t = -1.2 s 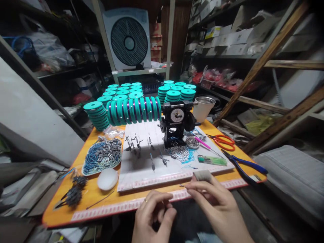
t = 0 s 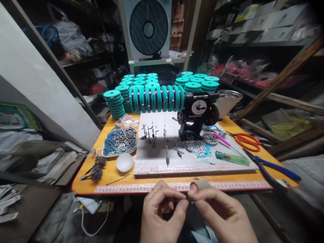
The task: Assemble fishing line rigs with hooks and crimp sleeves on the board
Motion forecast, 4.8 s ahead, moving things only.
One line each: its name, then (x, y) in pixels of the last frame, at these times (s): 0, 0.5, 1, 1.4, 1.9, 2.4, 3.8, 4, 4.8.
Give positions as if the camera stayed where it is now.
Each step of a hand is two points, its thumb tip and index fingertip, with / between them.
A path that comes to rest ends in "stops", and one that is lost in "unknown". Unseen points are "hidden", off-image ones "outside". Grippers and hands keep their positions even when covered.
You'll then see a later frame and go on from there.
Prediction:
pink-handled needle tool: (223, 140) (223, 140) (223, 140) (223, 140) (223, 140) (223, 140) (223, 140) (223, 140) (266, 175)
small blue sleeve on fishing line: (189, 200) (198, 197) (194, 200) (194, 199) (194, 199) (194, 200) hidden hidden hidden
left hand: (184, 199)/(185, 204) (183, 200)/(190, 202) (182, 200)/(185, 209) (181, 200)/(184, 208) (180, 201)/(185, 209) (181, 202)/(185, 211) unknown
right hand: (194, 198)/(194, 199) (193, 195)/(192, 199) (189, 197)/(188, 202) (189, 197)/(187, 201) (188, 198)/(187, 203) (188, 200)/(187, 203) (199, 199)/(188, 204) (214, 172)/(204, 166) (239, 180)/(234, 177)

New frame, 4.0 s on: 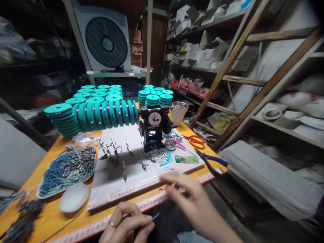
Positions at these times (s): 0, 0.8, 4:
pink-handled needle tool: (179, 144) (198, 175) (180, 224)
right hand: (169, 181)/(163, 176) (183, 185)/(181, 182) (152, 218)/(158, 222)

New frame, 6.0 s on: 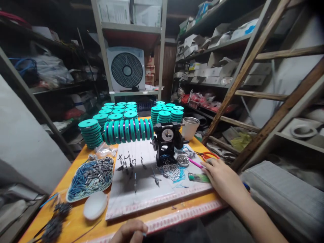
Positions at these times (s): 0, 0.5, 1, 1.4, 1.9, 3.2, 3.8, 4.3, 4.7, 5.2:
small blue sleeve on fishing line: hidden hidden hidden hidden (169, 228) (165, 235) (165, 237) (165, 236) (164, 236) (164, 233)
right hand: (204, 169)/(199, 167) (156, 236)/(149, 228) unknown

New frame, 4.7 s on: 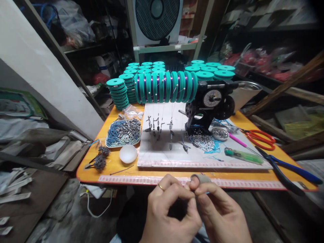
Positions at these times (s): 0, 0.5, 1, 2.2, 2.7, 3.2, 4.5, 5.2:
small blue sleeve on fishing line: (199, 194) (198, 191) (197, 188) (191, 188) (191, 188) (191, 187) (198, 196) (204, 204)
tiny metal ring: hidden hidden hidden hidden (223, 123) (205, 187) (203, 197) (207, 205)
left hand: (188, 198)/(197, 203) (189, 189)/(201, 186) (186, 187)/(195, 189) (187, 187)/(185, 190) (184, 181)/(181, 185) (187, 185)/(186, 190) (194, 194)/(195, 196) (200, 207)/(204, 205)
right hand: (195, 195)/(196, 196) (193, 187)/(192, 192) (203, 183)/(203, 186) (227, 130)/(226, 130) (226, 129)/(224, 129) (204, 187)/(213, 182) (198, 197)/(205, 188) (205, 204)/(209, 210)

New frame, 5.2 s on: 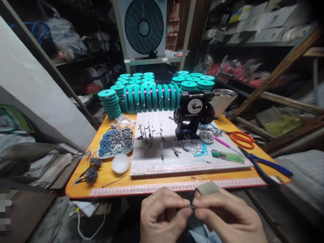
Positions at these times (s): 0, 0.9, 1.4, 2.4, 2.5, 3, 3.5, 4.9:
small blue sleeve on fishing line: (192, 207) (161, 172) (163, 171) (163, 170) (162, 170) (161, 170) (175, 187) (167, 191)
tiny metal ring: (194, 207) hidden hidden hidden hidden hidden (177, 187) hidden
left hand: (189, 210)/(191, 208) (157, 170)/(159, 172) (161, 170)/(162, 173) (160, 169)/(162, 171) (160, 169)/(161, 172) (160, 169)/(163, 172) (167, 185)/(173, 186) (164, 196)/(161, 188)
right hand: (193, 206)/(195, 211) (185, 180)/(180, 165) (189, 182)/(183, 167) (196, 183)/(190, 166) (196, 183)/(190, 167) (197, 185)/(191, 167) (184, 192)/(180, 186) (175, 191)/(166, 192)

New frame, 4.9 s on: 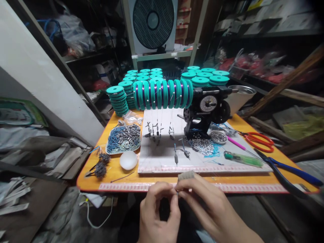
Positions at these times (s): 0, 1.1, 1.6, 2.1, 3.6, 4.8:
small blue sleeve on fishing line: (177, 192) (178, 192) (180, 192) (193, 193) (184, 189) (204, 198)
left hand: (173, 196)/(171, 189) (179, 193)/(179, 204) (185, 194)/(183, 202) (197, 197)/(192, 204) (183, 190)/(185, 198) (208, 199)/(213, 201)
right hand: (185, 193)/(176, 192) (225, 182)/(226, 172) unknown

